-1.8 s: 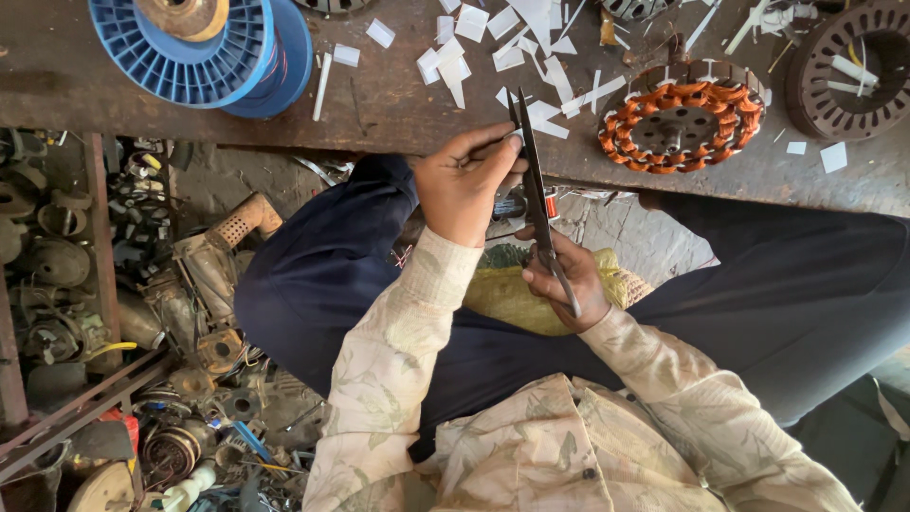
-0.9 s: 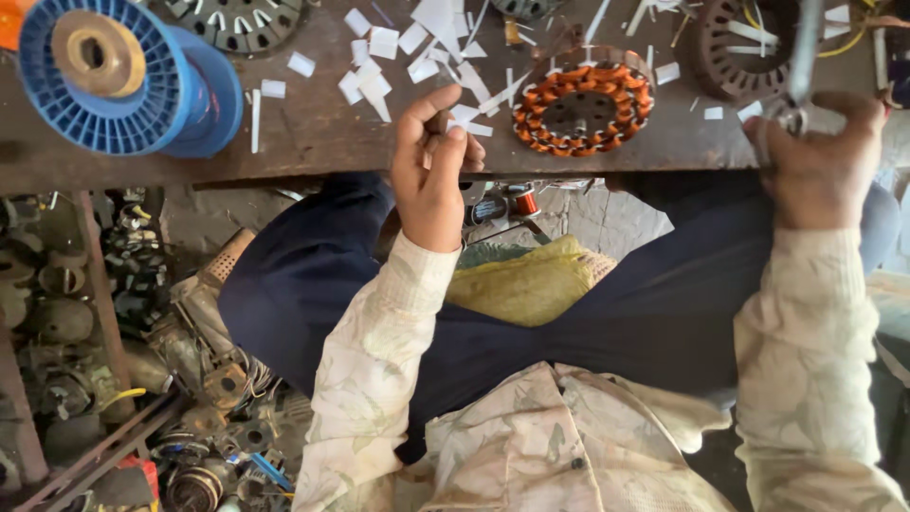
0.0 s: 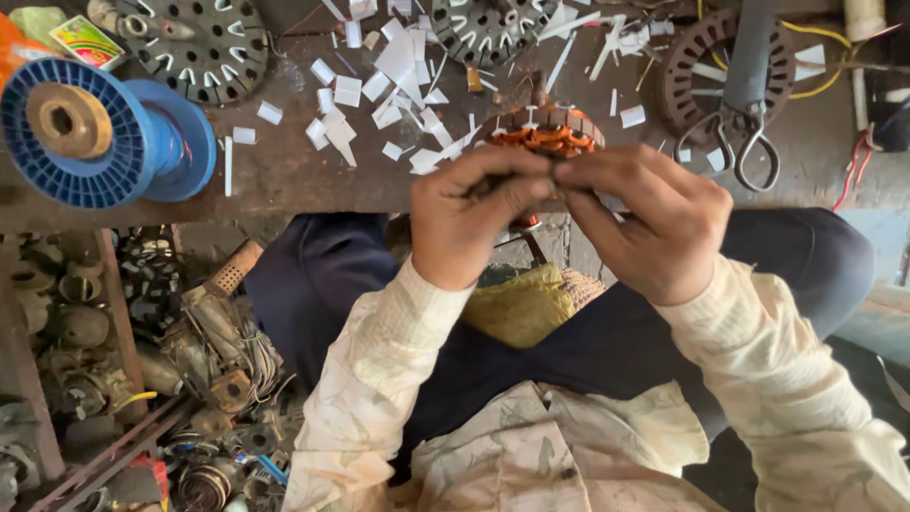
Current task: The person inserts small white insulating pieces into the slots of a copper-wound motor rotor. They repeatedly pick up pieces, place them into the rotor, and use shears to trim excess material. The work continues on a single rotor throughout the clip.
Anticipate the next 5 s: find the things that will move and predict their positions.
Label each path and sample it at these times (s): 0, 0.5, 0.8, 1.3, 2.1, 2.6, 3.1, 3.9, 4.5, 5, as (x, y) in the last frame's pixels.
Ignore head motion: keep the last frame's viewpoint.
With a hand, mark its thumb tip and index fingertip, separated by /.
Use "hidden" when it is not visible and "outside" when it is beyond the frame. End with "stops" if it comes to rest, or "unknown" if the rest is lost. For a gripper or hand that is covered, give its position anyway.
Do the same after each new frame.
copper-wound motor rotor: (546, 134) (546, 134) (546, 134) (546, 134) (546, 134) (546, 134) (554, 154) (543, 183) (548, 185) (551, 190)
small white insulating piece: (528, 192) (564, 232) (564, 248) (560, 247) (554, 245) (599, 215) (604, 153) (582, 189) (566, 215) (563, 224)
left hand: (538, 185)/(538, 161) (550, 237)/(552, 225) (553, 248)/(550, 239) (566, 273)/(545, 217) (540, 235)/(536, 228) (565, 228)/(561, 208) (550, 160)/(548, 148) (550, 219)/(559, 204) (536, 229)/(534, 197) (543, 231)/(544, 223)
right hand: (561, 182)/(570, 166) (568, 246)/(581, 226) (575, 253)/(585, 239) (591, 256)/(604, 243) (562, 257)/(577, 240) (604, 208)/(621, 201) (616, 161)/(628, 158) (575, 211)/(582, 214) (573, 211)/(579, 222) (569, 224)/(572, 232)

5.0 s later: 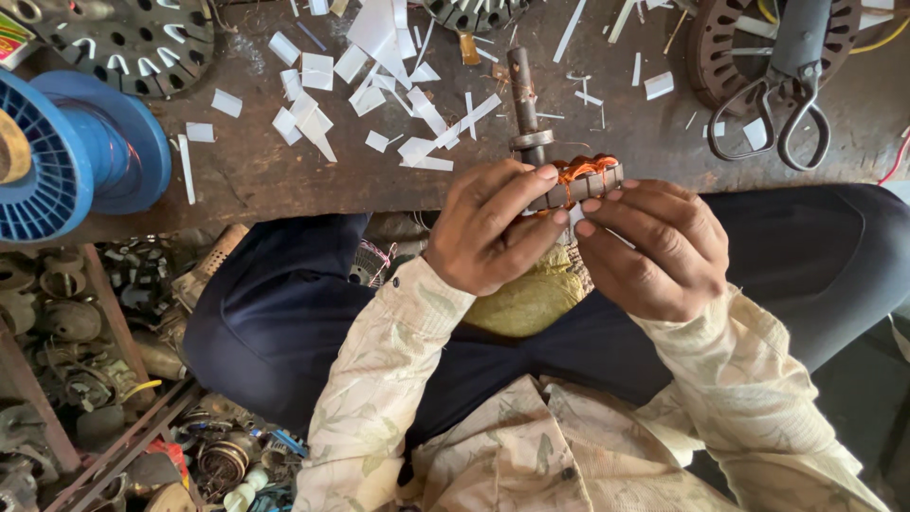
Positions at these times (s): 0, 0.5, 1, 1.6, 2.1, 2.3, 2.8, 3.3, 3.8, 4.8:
copper-wound motor rotor: (566, 185) (570, 182) (576, 185) (575, 183) (578, 188) (577, 190) (565, 191) (503, 165) (506, 197) (518, 192)
left hand: (553, 220)/(556, 217) (555, 218)/(560, 213) (568, 222)/(559, 219) (567, 223)/(554, 215) (571, 233)/(565, 225) (572, 231)/(558, 229) (566, 217)/(540, 229) (504, 195)/(466, 124) (523, 218)/(516, 174) (538, 226)/(503, 158)
right hand: (582, 211)/(588, 224) (583, 207)/(598, 213) (591, 217)/(591, 214) (583, 224)/(602, 200) (589, 201)/(615, 202) (582, 210)/(612, 200) (580, 212)/(607, 194) (546, 195)/(583, 143) (542, 217)/(580, 180) (537, 237)/(556, 179)

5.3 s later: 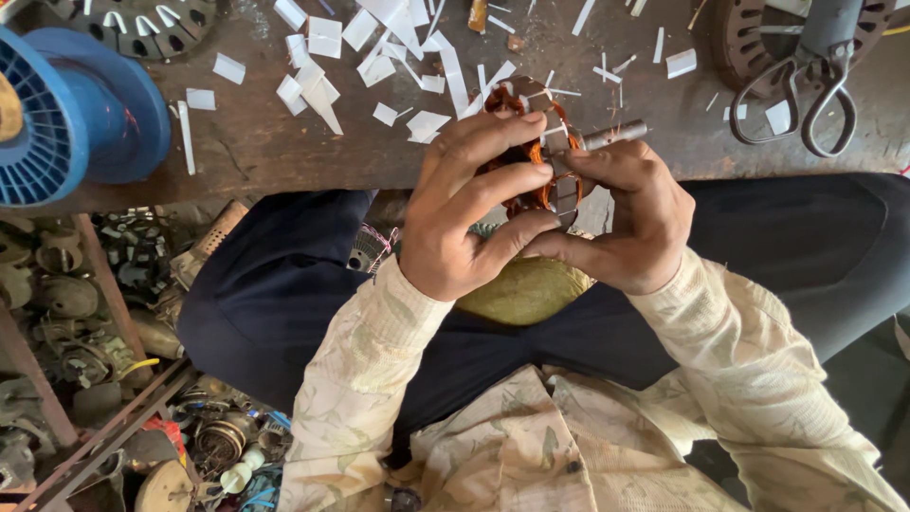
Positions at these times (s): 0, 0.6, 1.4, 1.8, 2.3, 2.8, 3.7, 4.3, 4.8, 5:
copper-wound motor rotor: (540, 154) (531, 157) (541, 163) (545, 168) (549, 171) (550, 173) (532, 176) (527, 176) (532, 174) (538, 168)
left hand: (560, 224)/(541, 168) (544, 237)/(511, 188) (555, 249)/(524, 200) (559, 247)/(524, 197) (561, 252)/(528, 204) (565, 256)/(542, 209) (543, 277)/(528, 227) (537, 275)/(522, 220) (540, 267)/(505, 211) (543, 227)/(510, 210)
right hand: (525, 250)/(580, 157) (520, 267)/(568, 174) (567, 199)/(581, 181) (576, 202)/(581, 180) (575, 209)/(587, 190) (576, 211)/(590, 194) (555, 214)/(570, 212) (558, 212)/(562, 194) (559, 202)/(561, 192) (570, 186)/(568, 181)

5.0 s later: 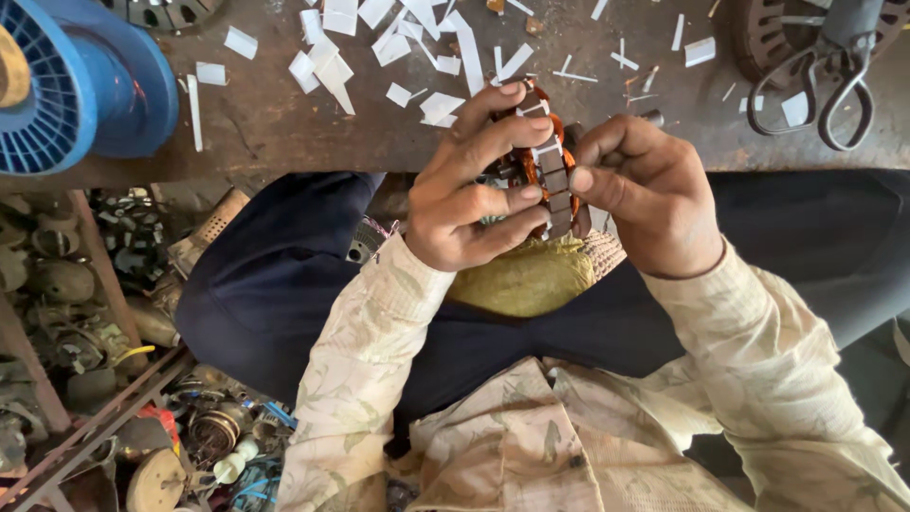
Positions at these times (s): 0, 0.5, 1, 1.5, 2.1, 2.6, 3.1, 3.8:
large metal shears: (849, 26) (849, 26) (849, 26) (849, 26) (849, 26) (849, 26) (825, 33) (867, 144)
copper-wound motor rotor: (547, 159) (551, 163) (543, 146) (539, 145) (568, 112) (539, 85) (542, 79) (568, 70)
left hand: (554, 216)/(521, 198) (546, 197)/(520, 198) (527, 176)/(511, 160) (521, 170)/(504, 152) (584, 99)/(568, 82) (552, 63)/(545, 23) (540, 89)/(528, 22) (409, 66)/(392, 37)
right hand: (582, 175)/(580, 170) (583, 185)/(581, 174) (562, 191)/(587, 128) (548, 187)/(573, 135) (611, 94)/(612, 66) (678, 43)/(675, 21) (809, 78)/(888, 26) (822, 162)/(850, 146)

